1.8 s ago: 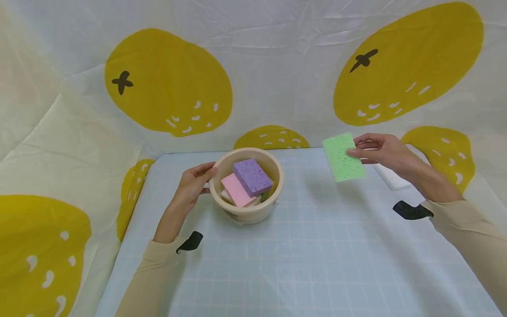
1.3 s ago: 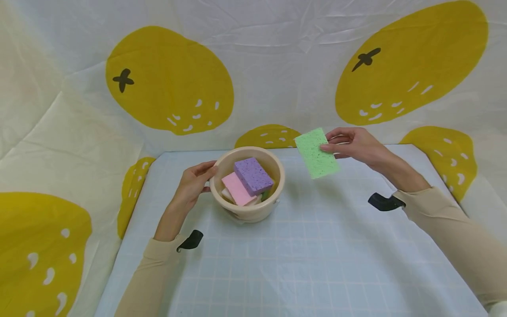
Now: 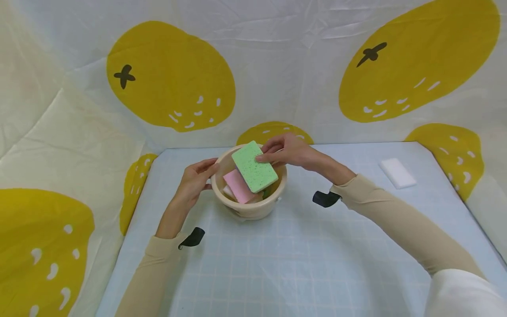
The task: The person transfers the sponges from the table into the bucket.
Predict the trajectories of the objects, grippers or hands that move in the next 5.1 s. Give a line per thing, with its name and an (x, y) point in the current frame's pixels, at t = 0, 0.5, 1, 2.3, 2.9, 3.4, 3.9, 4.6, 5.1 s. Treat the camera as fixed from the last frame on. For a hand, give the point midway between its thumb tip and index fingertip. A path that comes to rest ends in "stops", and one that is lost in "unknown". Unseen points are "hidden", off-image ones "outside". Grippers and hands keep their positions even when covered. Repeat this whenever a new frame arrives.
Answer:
green sponge: (254, 166) (241, 178) stops
right hand: (259, 158) (242, 169) (237, 171) (282, 153) (309, 152) (330, 154) (350, 153) (371, 157) (388, 158)

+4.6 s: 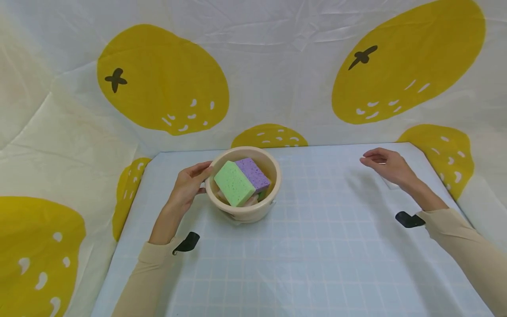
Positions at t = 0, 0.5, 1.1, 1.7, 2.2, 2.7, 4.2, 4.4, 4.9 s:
white sponge: (390, 179) (390, 179) (390, 179) (389, 173) (389, 172) (388, 172) (381, 160) (376, 156) (368, 150)
right hand: (364, 158) (381, 159) (398, 162) (402, 169) (401, 170) (401, 168) (390, 152) (386, 148) (377, 140)

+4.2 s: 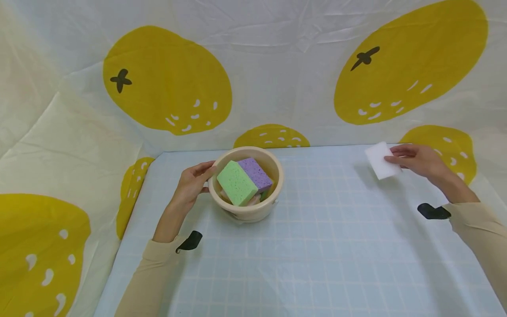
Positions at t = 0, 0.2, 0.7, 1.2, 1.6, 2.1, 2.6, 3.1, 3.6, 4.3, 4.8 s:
white sponge: (383, 160) (379, 156) (370, 150) (352, 146) (335, 143) (315, 142) (293, 145) (268, 150) (253, 158) (246, 165) (248, 167)
right hand: (392, 152) (388, 149) (379, 141) (359, 138) (341, 135) (320, 135) (296, 137) (270, 145) (253, 156) (245, 169) (250, 170)

